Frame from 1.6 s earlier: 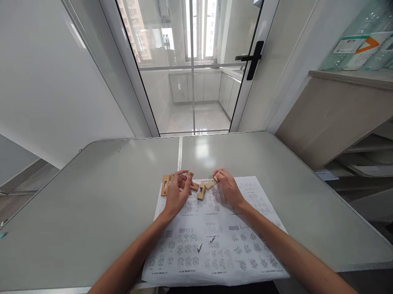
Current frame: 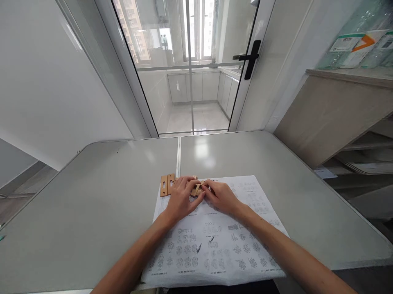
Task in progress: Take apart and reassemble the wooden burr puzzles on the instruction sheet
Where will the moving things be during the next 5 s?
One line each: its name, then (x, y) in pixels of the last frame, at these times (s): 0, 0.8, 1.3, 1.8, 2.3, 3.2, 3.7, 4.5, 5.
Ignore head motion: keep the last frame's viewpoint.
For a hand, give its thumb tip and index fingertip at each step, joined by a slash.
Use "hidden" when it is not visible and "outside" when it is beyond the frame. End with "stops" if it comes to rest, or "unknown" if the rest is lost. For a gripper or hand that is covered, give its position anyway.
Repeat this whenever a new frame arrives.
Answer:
light notched wooden block: (198, 189) (193, 183) stops
left hand: (203, 192)/(201, 184) (201, 196)/(202, 194) stops
right hand: (204, 187)/(203, 192) (204, 191)/(206, 201) stops

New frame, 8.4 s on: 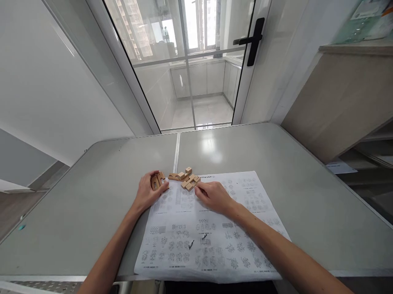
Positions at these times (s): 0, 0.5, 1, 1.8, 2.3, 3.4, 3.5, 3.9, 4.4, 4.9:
flat brown wooden piece with closed slot: (155, 183) (155, 194) (158, 211) (152, 222) (148, 234) (171, 273) (173, 275) (178, 273) (175, 279) (171, 271)
flat brown wooden piece with side notch: (161, 180) (163, 189) (165, 204) (160, 209) stops
flat brown wooden piece marked 3: (174, 176) (174, 176) (174, 176) (165, 188) (171, 209) (183, 272) (184, 272) (188, 269) (184, 273) (165, 267)
left hand: (167, 182)/(159, 172) (167, 196)/(156, 180) (170, 218)/(154, 194) (158, 232)/(143, 208) (157, 250)/(132, 220) outside/(169, 243) outside/(171, 245) outside/(176, 244) outside/(172, 248) outside/(168, 240)
right hand: (197, 188)/(204, 197) (197, 189)/(203, 198) (188, 186)/(186, 186) (162, 190)/(167, 189) (164, 193)/(167, 202) (173, 262)/(179, 289) (175, 257)/(178, 283) (181, 237)/(179, 262) (177, 236)/(175, 258) (170, 253)/(180, 276)

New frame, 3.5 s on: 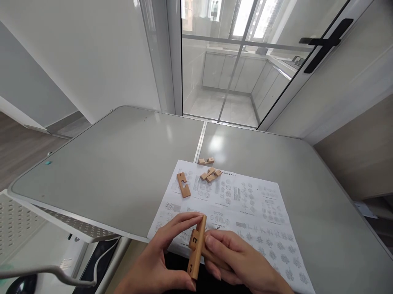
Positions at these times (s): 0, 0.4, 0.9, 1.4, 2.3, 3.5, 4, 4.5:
flat brown wooden piece with closed slot: (197, 247) (200, 247) (197, 250) (194, 243) (217, 223) (211, 233) (210, 229) (208, 231)
flat brown wooden piece with side notch: (184, 185) (184, 185) (184, 185) (184, 185) (184, 185) (221, 227) (213, 234) (211, 236)
flat brown wooden piece marked 3: (207, 247) (209, 246) (206, 248) (189, 237) (213, 218) (207, 229) (210, 230) (209, 230)
left hand: outside/(197, 220) outside/(199, 221) outside/(196, 223) outside/(192, 215) (191, 200)/(184, 174) (221, 256)/(223, 202) (212, 261)/(220, 210) (208, 262)/(215, 214)
right hand: (203, 232)/(197, 255) (210, 216)/(198, 237) (208, 214)/(195, 233) (203, 227)/(202, 250) (227, 221)/(220, 234) (223, 237)/(214, 231) (221, 238)/(216, 229) (221, 237)/(217, 234)

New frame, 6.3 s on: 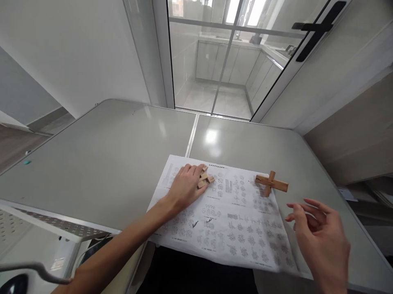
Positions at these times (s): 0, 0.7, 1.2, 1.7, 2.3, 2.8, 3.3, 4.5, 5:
light notched wooden block: (202, 169) (205, 199) (207, 199) (209, 202) (225, 200) (234, 199) (211, 210) (196, 208) (205, 224)
light notched wooden block: (206, 182) (217, 212) (226, 211) (222, 212) (214, 212) (203, 204) (210, 205) (206, 204) (200, 213)
light notched wooden block: (203, 176) (217, 210) (217, 210) (217, 210) (217, 210) (217, 210) (217, 210) (214, 211) (222, 213)
left hand: (206, 185)/(206, 170) (200, 210)/(213, 190) (205, 209)/(212, 184) (208, 214)/(212, 188) (207, 204)/(210, 204) (211, 211)/(216, 210) (214, 218)/(215, 215) (202, 211)/(201, 213) (202, 215)/(207, 208)
right hand: (293, 206)/(303, 202) (214, 219)/(218, 197) (222, 219)/(229, 197) (217, 228)/(227, 197) (208, 227)/(218, 199) (234, 213)/(232, 201) (220, 223)/(215, 214) (210, 218)/(218, 197) (233, 210)/(215, 204)

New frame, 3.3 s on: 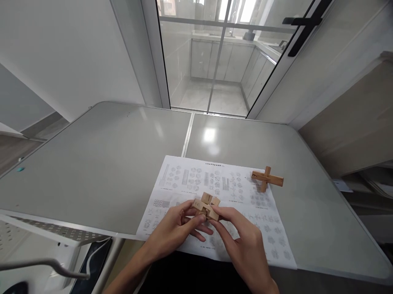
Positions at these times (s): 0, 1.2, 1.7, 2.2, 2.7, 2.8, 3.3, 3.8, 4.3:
light notched wooden block: (207, 209) (193, 207) (201, 222) (207, 225) (208, 220) (207, 221) (205, 223) (203, 236) (246, 204)
light notched wooden block: (206, 204) (202, 203) (196, 212) (203, 211) (206, 214) (203, 215) (200, 217) (197, 233) (243, 202)
light notched wooden block: (214, 203) (211, 209) (217, 211) (210, 216) (213, 214) (212, 214) (207, 220) (207, 241) (246, 208)
left hand: (210, 216)/(212, 213) (198, 210)/(198, 213) (198, 214)/(203, 207) (200, 211)/(202, 206) (217, 240)/(209, 203) (210, 232)/(210, 201) (212, 242)/(210, 205) (201, 248)/(215, 217) (189, 214)/(190, 188)
right hand: (216, 221)/(211, 212) (207, 217)/(214, 196) (228, 208)/(211, 202) (211, 220)/(205, 205) (218, 213)/(205, 207) (217, 215)/(204, 210) (218, 216)/(209, 203) (212, 224)/(208, 239) (255, 206)/(250, 208)

